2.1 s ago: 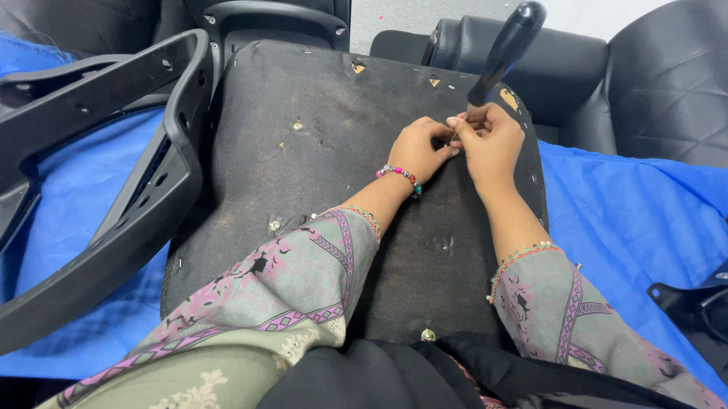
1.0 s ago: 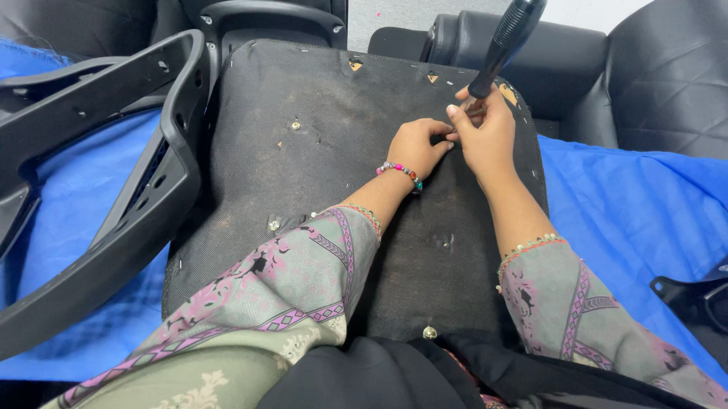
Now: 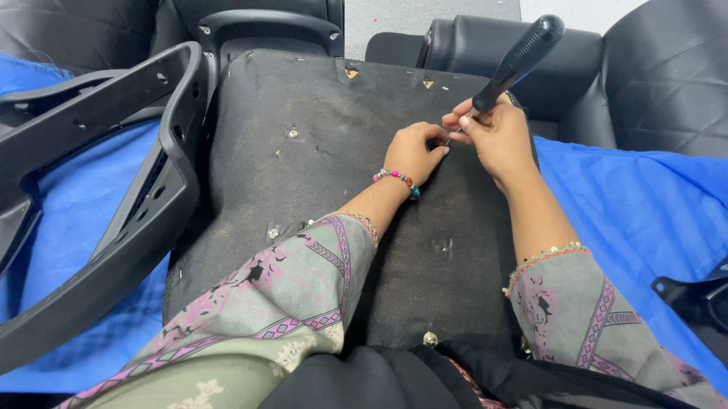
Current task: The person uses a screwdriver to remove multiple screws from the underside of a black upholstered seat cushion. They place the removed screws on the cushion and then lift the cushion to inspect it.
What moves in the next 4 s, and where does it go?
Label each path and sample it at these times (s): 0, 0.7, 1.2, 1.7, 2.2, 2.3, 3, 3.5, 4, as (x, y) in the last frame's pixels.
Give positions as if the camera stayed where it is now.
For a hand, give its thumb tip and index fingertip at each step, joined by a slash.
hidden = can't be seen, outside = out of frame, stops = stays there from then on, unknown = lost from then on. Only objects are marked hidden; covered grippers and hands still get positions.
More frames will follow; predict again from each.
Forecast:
black-handled screwdriver: (493, 91) (479, 90) (488, 84) (504, 84) (487, 93) (493, 92) (473, 86) (523, 145) (487, 179)
right hand: (464, 117)/(463, 108) (445, 116)/(458, 106) (470, 93)/(464, 85) (482, 84)/(484, 76) (459, 94)/(474, 94) (458, 88)/(471, 94) (447, 94)/(462, 85) (493, 126)/(498, 129) (470, 158)/(476, 152)

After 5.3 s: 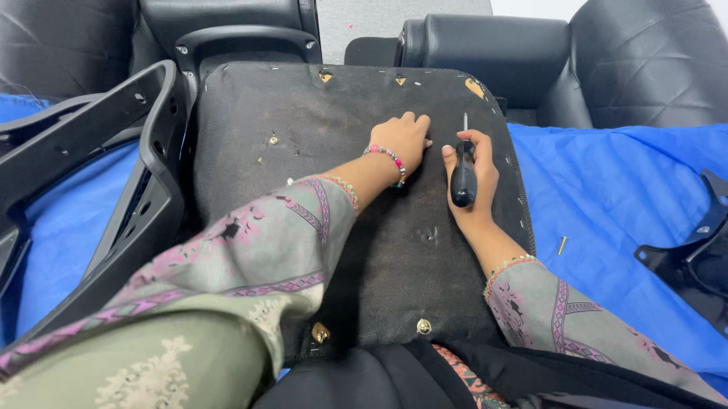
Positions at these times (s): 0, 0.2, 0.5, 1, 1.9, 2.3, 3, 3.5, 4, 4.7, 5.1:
black-handled screwdriver: (464, 162) (461, 165) (473, 150) (499, 111) (465, 102) (461, 90) (461, 86) (452, 76) (462, 88) (449, 84) (463, 86)
right hand: (445, 149)/(461, 140) (440, 150)/(467, 142) (448, 143)/(461, 129) (469, 113)/(471, 116) (438, 105)/(449, 103) (436, 93)/(446, 98) (437, 86)/(444, 88) (440, 84)/(435, 79) (434, 90)/(452, 89) (441, 93)/(428, 91) (435, 86)/(448, 84)

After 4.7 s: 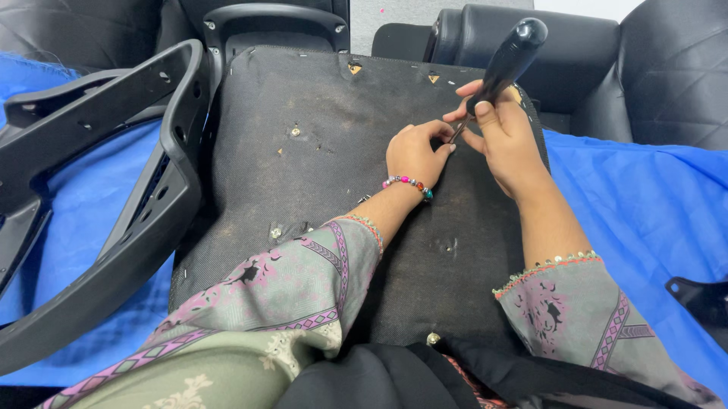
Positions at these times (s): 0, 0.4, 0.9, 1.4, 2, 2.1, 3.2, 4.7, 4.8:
right hand: (479, 99)/(463, 96) (471, 90)/(486, 88) (478, 88)/(470, 89) (466, 96)/(480, 109) (484, 84)/(463, 88) (479, 88)/(470, 91) (476, 83)/(466, 83) (460, 82)/(487, 92) (460, 93)/(489, 102)

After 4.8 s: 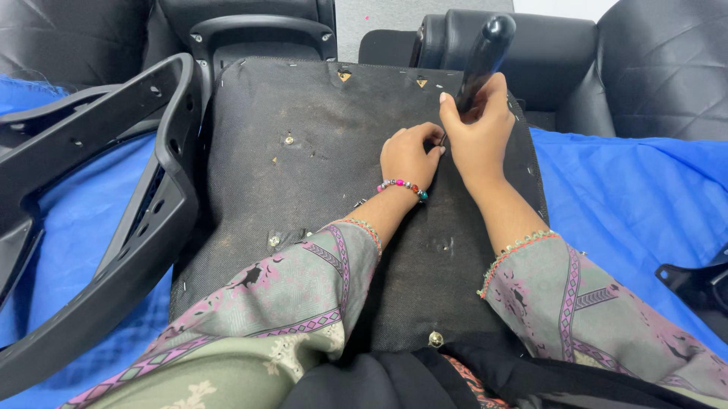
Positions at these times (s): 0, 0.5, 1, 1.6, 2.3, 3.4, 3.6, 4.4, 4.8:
black-handled screwdriver: (470, 89) (504, 178) (460, 198) (458, 186) (457, 199) (453, 184) stops
left hand: (441, 148)/(439, 138) (442, 146)/(440, 136) (441, 148)/(441, 131) (452, 153)/(432, 152) (445, 162)/(437, 149) (434, 138)/(423, 136) (435, 140)/(422, 140) (456, 186)/(444, 142) (430, 191)/(450, 158)
right hand: (448, 96)/(476, 104) (470, 152)/(468, 148) (432, 179)/(442, 157) (468, 183)/(455, 169) (470, 182)/(453, 179) (562, 197)/(570, 188) (541, 212)/(547, 195) (535, 217)/(538, 209) (548, 208)/(551, 201)

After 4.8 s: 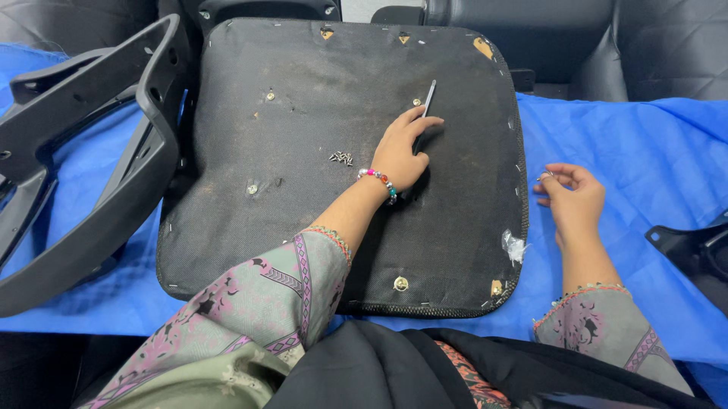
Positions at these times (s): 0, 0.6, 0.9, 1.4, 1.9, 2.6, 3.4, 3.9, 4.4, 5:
brass screw with washer: (545, 176) (558, 167) (540, 129) (428, 141) (426, 143) (440, 127) (502, 44) (510, 28) (508, 28) (506, 23)
left hand: (418, 155)/(439, 120) (423, 167)/(447, 133) (424, 169)/(449, 135) (424, 143)/(422, 136) (421, 138)/(420, 132) (435, 126)/(435, 123) (483, 55)/(484, 45) (488, 58)/(486, 40) (487, 63)/(486, 44) (486, 61)/(487, 48)
right hand: (542, 177)/(547, 169) (560, 165)/(564, 158) (538, 132)/(541, 121) (436, 148)/(434, 136) (434, 147)/(436, 140) (449, 129)/(445, 123) (511, 44)/(520, 38) (516, 29)/(533, 27) (513, 28)/(530, 27) (511, 30)/(513, 26)

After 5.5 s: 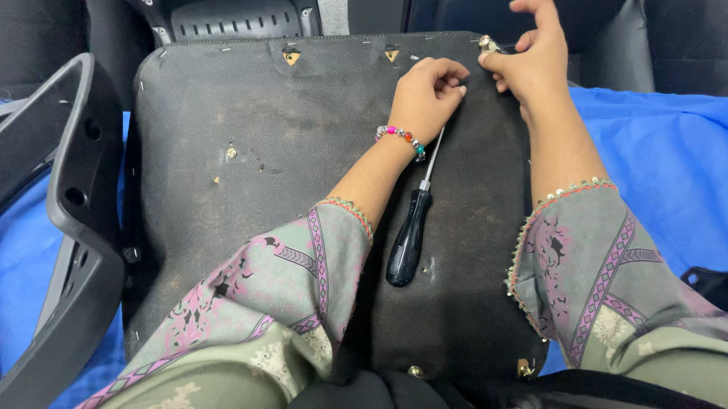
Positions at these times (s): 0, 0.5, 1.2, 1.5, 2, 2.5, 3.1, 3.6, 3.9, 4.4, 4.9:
black-handled screwdriver: (420, 201) (420, 201) (420, 201) (420, 201) (420, 201) (420, 201) (420, 201) (418, 269) (496, 232) (582, 129) (581, 99)
black upholstered seat cushion: (328, 201) (328, 201) (330, 208) (345, 215) (349, 215) (346, 217) (303, 271) stops
brass screw with washer: (486, 44) (479, 67) (479, 67) (479, 67) (479, 67) (479, 67) (479, 67) (479, 67) (465, 93) (475, 99) (473, 89)
left hand: (460, 89)/(462, 77) (340, 141)/(336, 132) (182, 202)/(122, 224) (195, 208)/(143, 223) (211, 218)/(147, 231) (212, 224)/(147, 234) (421, 155)/(420, 140) (451, 125)/(456, 83) (464, 113)/(464, 95) (471, 104)/(467, 97) (473, 98)/(471, 90)
right hand: (486, 63)/(512, 19) (505, 104)/(518, 83) (507, 192)/(532, 188) (526, 192)/(546, 200) (524, 187)/(551, 197) (525, 194)/(551, 202) (438, 231)/(407, 212) (440, 254)/(414, 248) (474, 215)/(475, 203) (514, 126)/(522, 120) (517, 93)/(525, 89)

